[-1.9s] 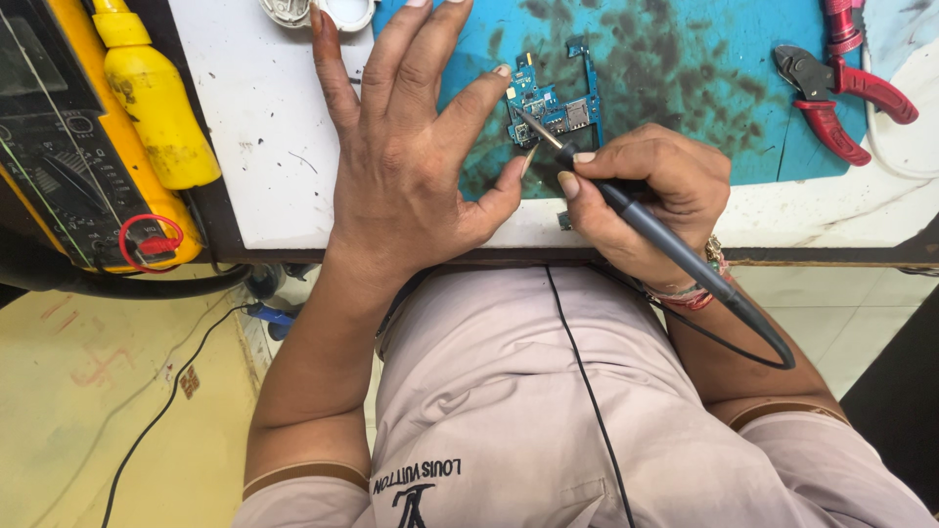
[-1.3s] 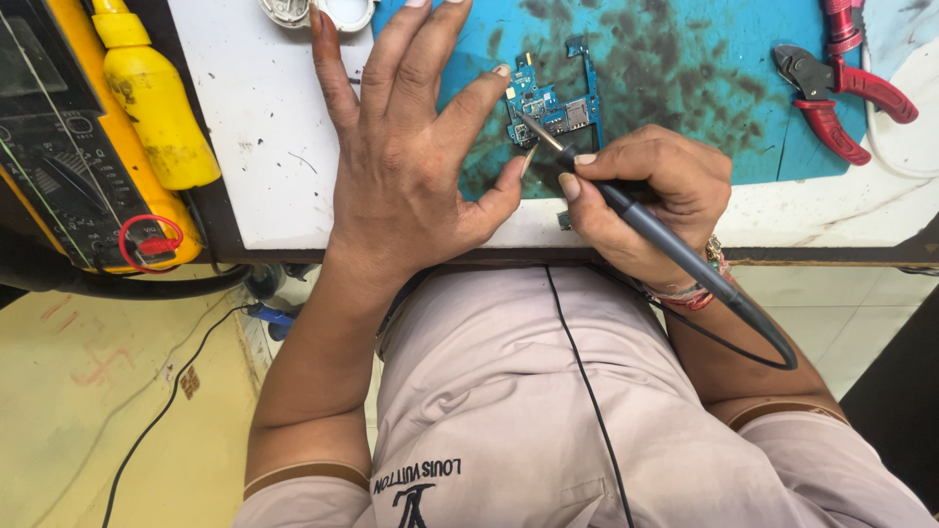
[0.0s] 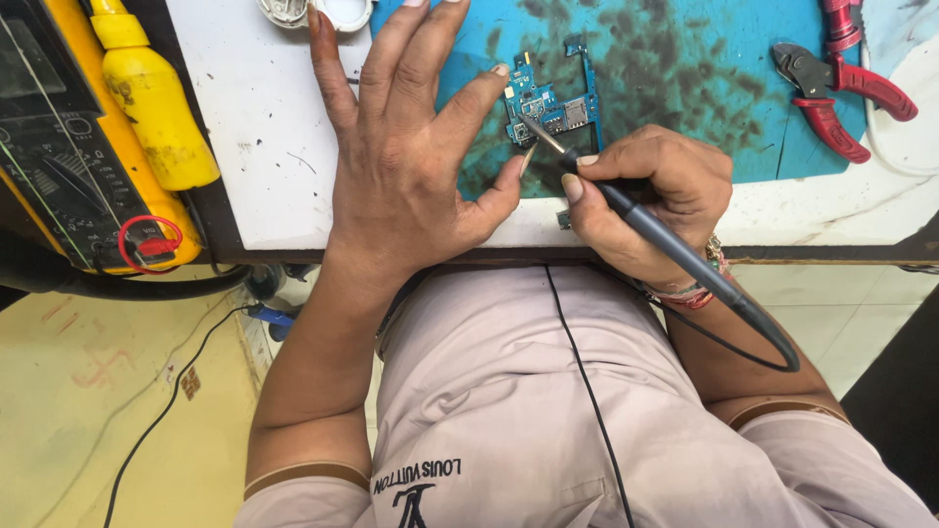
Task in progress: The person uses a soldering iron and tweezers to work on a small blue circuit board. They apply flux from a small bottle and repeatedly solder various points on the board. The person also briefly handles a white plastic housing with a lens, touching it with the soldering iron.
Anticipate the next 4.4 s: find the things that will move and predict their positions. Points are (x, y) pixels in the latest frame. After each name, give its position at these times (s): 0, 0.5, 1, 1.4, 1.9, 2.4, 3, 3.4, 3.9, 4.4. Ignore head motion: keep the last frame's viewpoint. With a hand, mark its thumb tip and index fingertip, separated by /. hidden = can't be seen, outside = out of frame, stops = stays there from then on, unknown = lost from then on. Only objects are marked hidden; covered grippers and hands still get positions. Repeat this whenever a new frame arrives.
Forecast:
grey soldering iron: (648, 226) (669, 211) (689, 206) (700, 206) (729, 208) (698, 201) (659, 231) stops
small blue circuit board: (547, 111) (538, 101) (549, 102) (568, 76) (541, 87) (518, 112) (505, 95) stops
left hand: (515, 162)/(501, 88) (510, 152)/(482, 90) (516, 170)/(532, 61) (512, 159)/(560, 44) (541, 151)/(499, 69) (535, 153)/(511, 78) (513, 163)/(511, 132) (505, 157)/(513, 128) stops
right hand: (572, 178)/(594, 168) (610, 161)/(634, 155) (642, 152)/(669, 141) (658, 154)/(689, 137) (698, 153)/(727, 129) (646, 150)/(667, 128) (592, 177)/(616, 168) (587, 175)/(612, 167) stops

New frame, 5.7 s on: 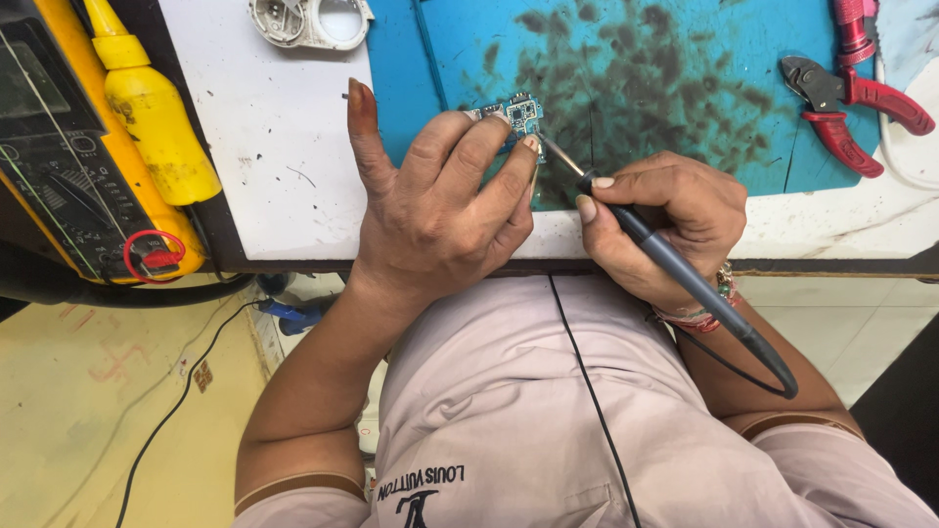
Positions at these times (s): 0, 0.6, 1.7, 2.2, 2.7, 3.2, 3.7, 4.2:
right hand: (586, 196)/(608, 187) (586, 195)/(608, 185) (586, 191)/(607, 181) (608, 180)/(630, 167) (597, 185)/(617, 174) (585, 183)/(611, 175) (587, 185)/(610, 179) (587, 190)/(612, 183)

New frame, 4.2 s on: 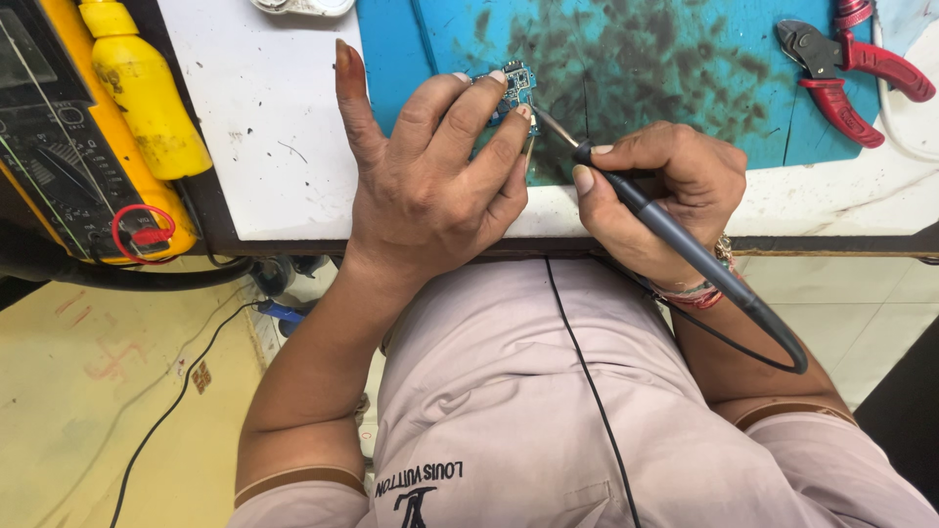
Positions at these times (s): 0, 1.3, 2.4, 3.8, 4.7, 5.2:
grey soldering iron: (657, 221) (661, 221) (658, 217) (676, 200) (669, 204) (670, 204)
small blue circuit board: (512, 85) (515, 83) (513, 84) (535, 76) (511, 76) (511, 76)
white plastic housing with lens: (302, 4) (302, 4) (302, 4) (302, 4) (302, 4) outside
left hand: (504, 152)/(512, 120) (507, 152)/(515, 124) (506, 152)/(514, 123) (523, 157)/(516, 103) (307, 66)/outside (333, 60)/outside
right hand: (586, 166)/(611, 159) (590, 164)/(615, 157) (586, 162)/(610, 153) (612, 139)/(634, 120) (603, 143)/(627, 124) (602, 142)/(627, 122)

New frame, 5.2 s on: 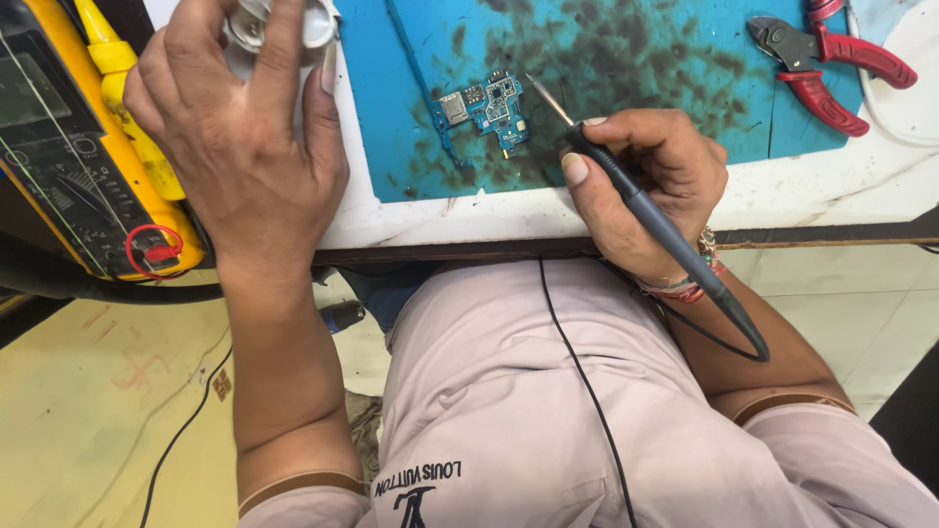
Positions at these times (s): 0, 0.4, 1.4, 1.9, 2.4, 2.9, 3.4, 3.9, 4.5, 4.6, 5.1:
white plastic housing with lens: (282, 28) (268, 15) (525, 176) (493, 140) stops
left hand: (316, 93)/(293, 6) (266, 59)/outside (528, 199)/(513, 133) (515, 165)/(486, 98) (522, 166)/(491, 99) stops
right hand: (579, 154)/(601, 135) (576, 154)/(598, 131) (572, 162)/(599, 125) (593, 154)/(610, 139) (582, 160)/(600, 157) (578, 164)/(597, 157) (572, 162)/(589, 156) stops

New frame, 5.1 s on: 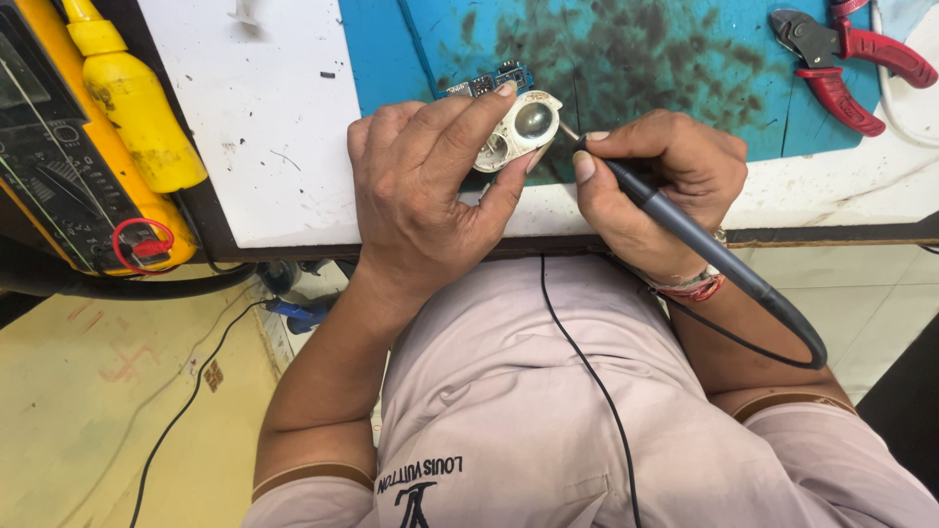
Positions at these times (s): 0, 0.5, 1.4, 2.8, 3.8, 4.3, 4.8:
grey soldering iron: (668, 214) (667, 212) (664, 208) (614, 182) (603, 188) (583, 184) (653, 176)
small blue circuit board: (491, 81) (491, 81) (491, 81) (538, 101) (554, 86) (529, 97) (542, 95)
white plastic housing with lens: (516, 131) (515, 128) (512, 126) (473, 137) (522, 215) (460, 115) (493, 124)
left hand: (533, 158)/(506, 91) (533, 157)/(506, 87) (532, 153)/(505, 82) (499, 158)/(465, 101) (535, 231)/(509, 176) (494, 142)/(451, 74) (506, 152)/(490, 92)
right hand: (583, 153)/(602, 149) (581, 150)/(601, 146) (582, 148)/(599, 142) (554, 123)/(610, 64) (547, 142)/(582, 85) (576, 133)/(552, 97) (597, 118)/(624, 81)

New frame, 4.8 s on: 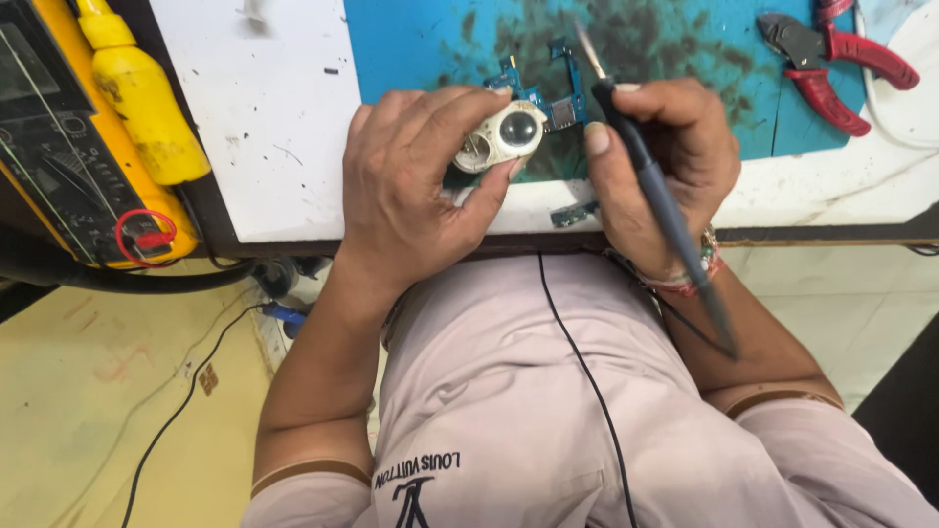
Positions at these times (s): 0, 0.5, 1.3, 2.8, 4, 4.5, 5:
grey soldering iron: (654, 188) (702, 183) (683, 187) (673, 191) stops
right hand: (600, 132)/(626, 96) (621, 138)/(629, 140) (586, 150)/(606, 139) (568, 158)/(593, 141) stops

